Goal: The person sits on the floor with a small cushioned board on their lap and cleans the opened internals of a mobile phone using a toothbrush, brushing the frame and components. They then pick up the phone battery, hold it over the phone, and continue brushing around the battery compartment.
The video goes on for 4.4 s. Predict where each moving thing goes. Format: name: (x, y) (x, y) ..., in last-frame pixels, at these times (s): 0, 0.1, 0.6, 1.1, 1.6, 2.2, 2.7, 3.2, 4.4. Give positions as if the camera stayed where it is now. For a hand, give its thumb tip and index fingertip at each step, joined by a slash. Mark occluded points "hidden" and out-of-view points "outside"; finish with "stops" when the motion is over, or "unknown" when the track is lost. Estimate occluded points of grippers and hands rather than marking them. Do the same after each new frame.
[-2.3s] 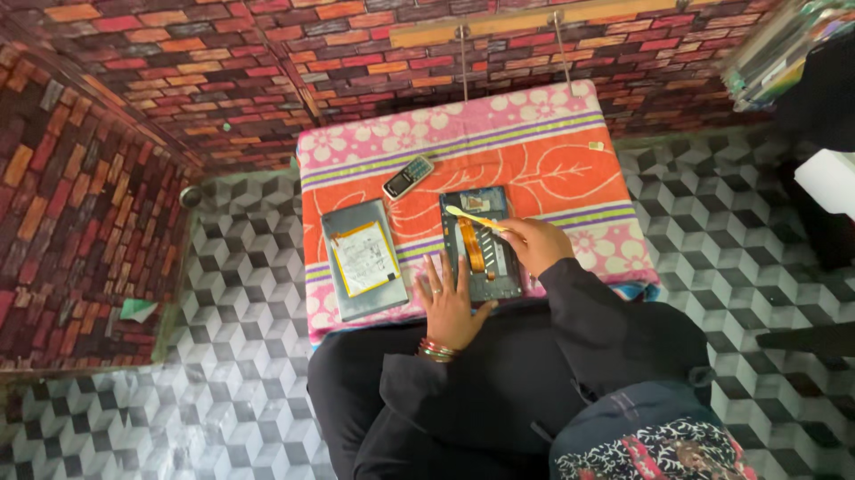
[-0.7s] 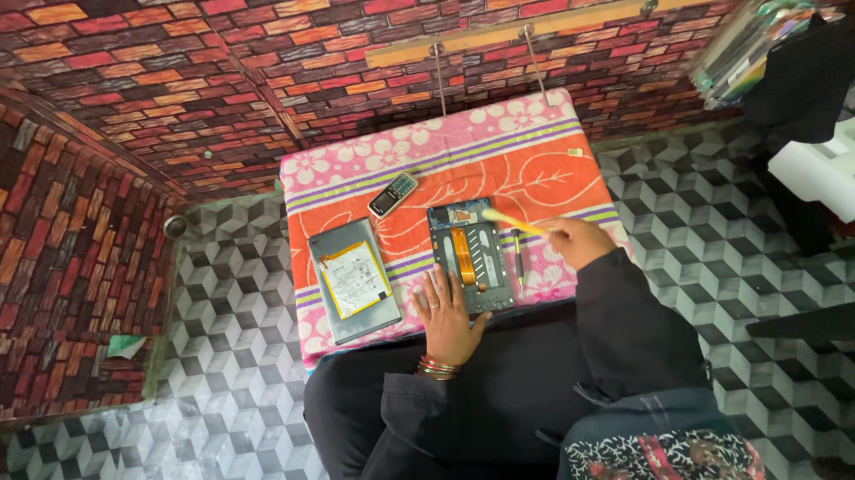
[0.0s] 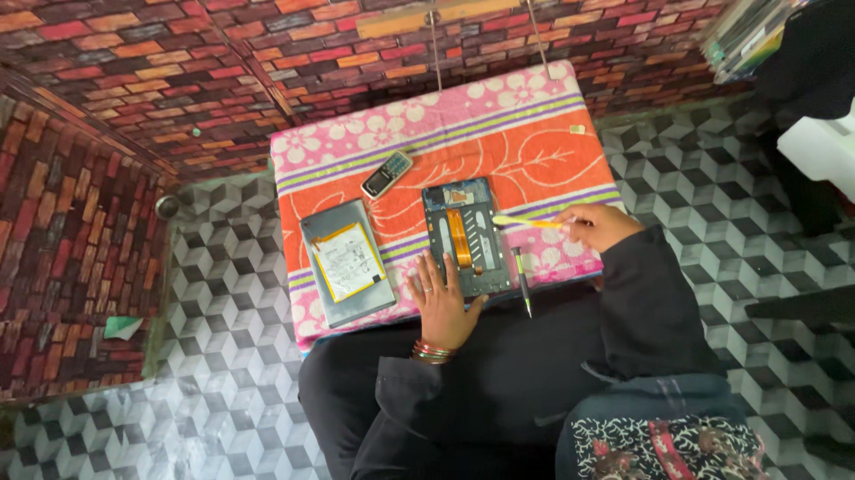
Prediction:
yellow toothbrush: (533, 223) (534, 222) (512, 189) (550, 158) (496, 256) (469, 189) (448, 203) (472, 190) (484, 251)
black and yellow screwdriver: (522, 280) (522, 280) (526, 235) (531, 152) stops
left hand: (486, 300)/(443, 256) (486, 298)/(443, 254) (486, 284)/(447, 241) (475, 287)/(438, 246) (478, 290)/(434, 251) (471, 282)/(419, 247) stops
right hand: (568, 233)/(559, 225) (563, 230)/(558, 223) (521, 212)/(531, 207) (545, 182)/(558, 172) (522, 252)/(516, 250) (492, 207)/(488, 197) (474, 215)/(470, 204) (493, 206)/(491, 198) (519, 242)/(515, 242)

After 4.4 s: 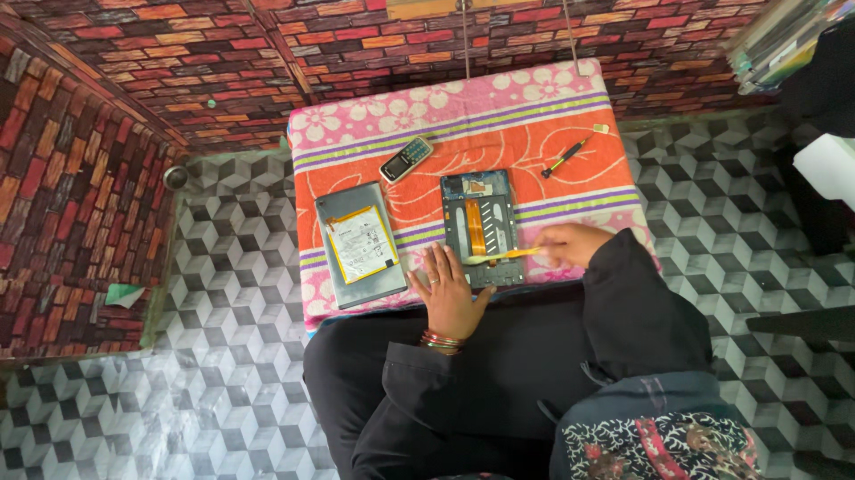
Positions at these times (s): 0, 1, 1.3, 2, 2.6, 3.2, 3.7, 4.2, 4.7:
yellow toothbrush: (506, 255) (551, 228) (554, 228) (513, 239) (476, 221) (485, 270) (485, 269) (486, 184) (477, 191)
orange ribbon cable: (476, 229) (476, 229) (477, 227) (487, 280) stops
left hand: (492, 289)/(443, 247) (508, 286)/(468, 239) (508, 270)/(476, 240) (483, 297)/(492, 278) (477, 295)/(484, 278) (483, 301)/(486, 274) stops
right hand: (545, 248)/(540, 249) (590, 229)/(586, 227) (594, 226)/(590, 224) (549, 231)/(546, 230) (509, 219)/(509, 217) (516, 255)/(516, 255) (516, 252)/(514, 251) (515, 192)/(516, 188) (503, 206)/(502, 196)

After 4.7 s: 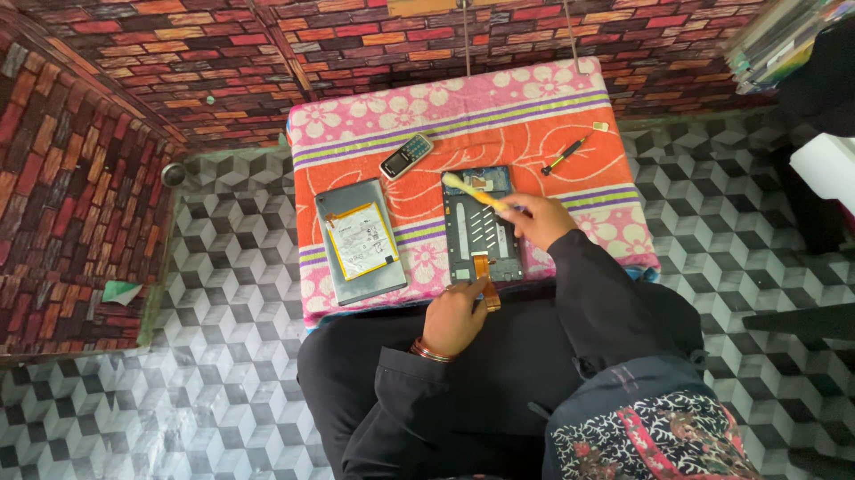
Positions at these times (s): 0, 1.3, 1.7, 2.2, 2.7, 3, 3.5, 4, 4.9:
yellow toothbrush: (481, 196) (552, 265) (504, 271) (545, 237) (517, 183) (500, 188) (486, 204) (480, 200) (537, 211)
orange ribbon cable: (485, 281) (469, 267) (473, 232) stops
left hand: (483, 303)/(486, 276) (476, 269)/(479, 250) (468, 259)/(468, 247) (476, 260)/(476, 239) (486, 276)/(461, 233) (490, 284)/(462, 246) (487, 289)/(460, 253) (487, 293)/(462, 257) (484, 298)/(455, 263)
right hand: (507, 211)/(506, 201) (594, 256)/(581, 254) (531, 272)/(532, 271) (586, 244)/(581, 242) (533, 205)/(541, 202) (521, 207)/(529, 206) (507, 221)/(513, 217) (501, 216)/(504, 210) (566, 228)/(565, 223)

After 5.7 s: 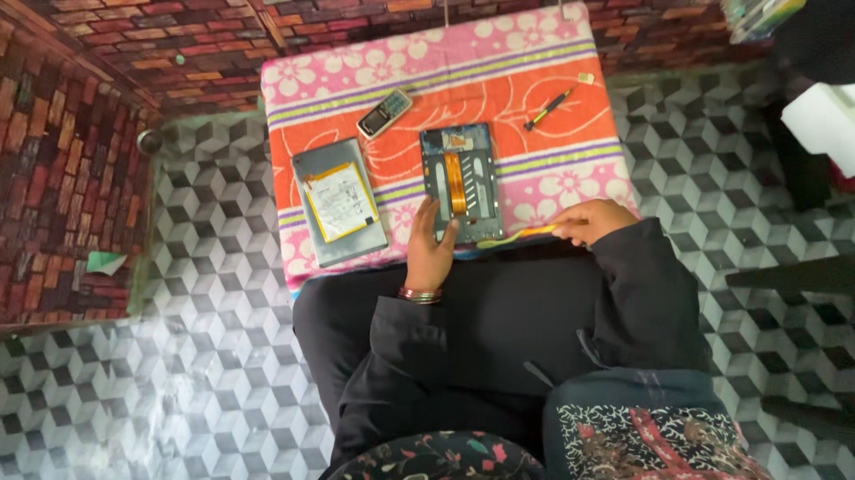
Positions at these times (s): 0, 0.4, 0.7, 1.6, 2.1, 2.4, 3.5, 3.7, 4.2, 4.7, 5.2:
yellow toothbrush: (520, 235) (511, 256) (484, 272) (525, 263) (532, 258) (493, 260) (566, 240) (562, 253) (526, 276) (516, 248) (490, 141)
left hand: (454, 223)/(437, 201) (440, 273)/(436, 240) (437, 285)/(439, 251) (441, 285)/(438, 251) (438, 277)/(435, 247) (436, 272)/(437, 244) (433, 271)/(436, 244) (431, 266)/(434, 241) (434, 264)/(440, 233) (438, 262)/(446, 240) (445, 272)/(440, 248)
right hand: (557, 233)/(552, 228) (544, 264)/(547, 252) (511, 280)/(513, 270) (557, 270)/(562, 254) (565, 266)/(570, 252) (531, 267)/(538, 258) (606, 265)/(608, 255) (579, 292)/(560, 289) (539, 310)/(530, 283) (515, 298)/(521, 255) (497, 179)/(494, 134)

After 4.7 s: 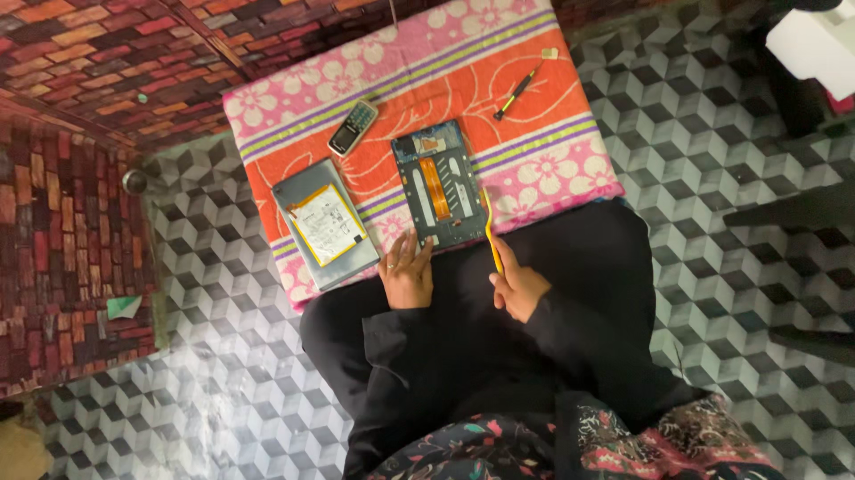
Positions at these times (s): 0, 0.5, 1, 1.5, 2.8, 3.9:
yellow toothbrush: (490, 236) (453, 147) (436, 160) (397, 184) (435, 272) (475, 170)
left hand: (427, 259)/(430, 240) (434, 266)/(427, 247) (423, 268)/(417, 251) (418, 268)/(406, 248) (419, 274)/(370, 247) (424, 270)/(404, 247)
right hand: (495, 279)/(496, 241) (465, 179)/(456, 140) (459, 201)/(448, 163) (442, 216)/(414, 181) (474, 288)/(448, 264) (496, 217)/(486, 182)

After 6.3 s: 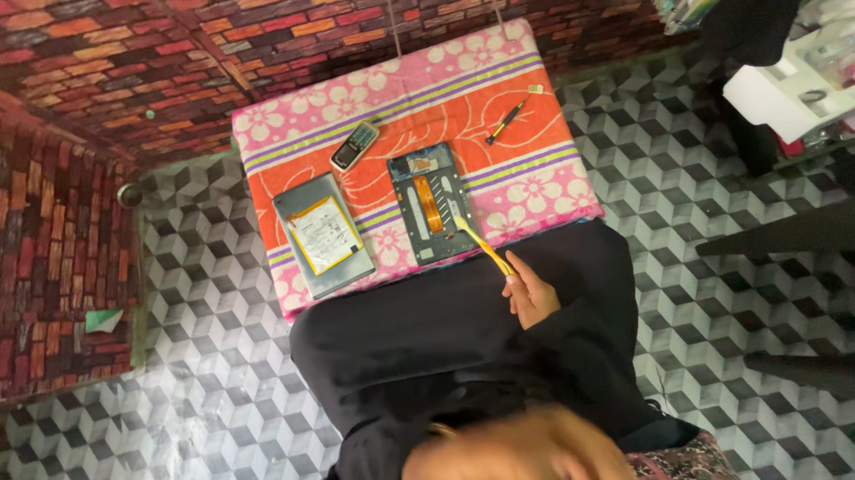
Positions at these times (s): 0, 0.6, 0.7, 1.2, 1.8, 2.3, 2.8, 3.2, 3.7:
yellow toothbrush: (485, 248) (485, 243) (485, 239) (479, 231) (457, 284) (479, 277) (443, 266) (431, 200) (445, 168)
left hand: outside (417, 288)/(413, 286) (412, 282)/(410, 276) (421, 283)/(419, 259) (423, 287)/(414, 264) (422, 294)/(413, 271) (423, 296)/(417, 268) stops
right hand: (510, 280)/(508, 254) (503, 269)/(508, 242) (503, 265)/(507, 239) (501, 264)/(497, 239) (482, 319)/(472, 291) (499, 315)/(488, 286) (475, 293)/(461, 268) (470, 226)/(449, 205) (469, 200)/(453, 174)

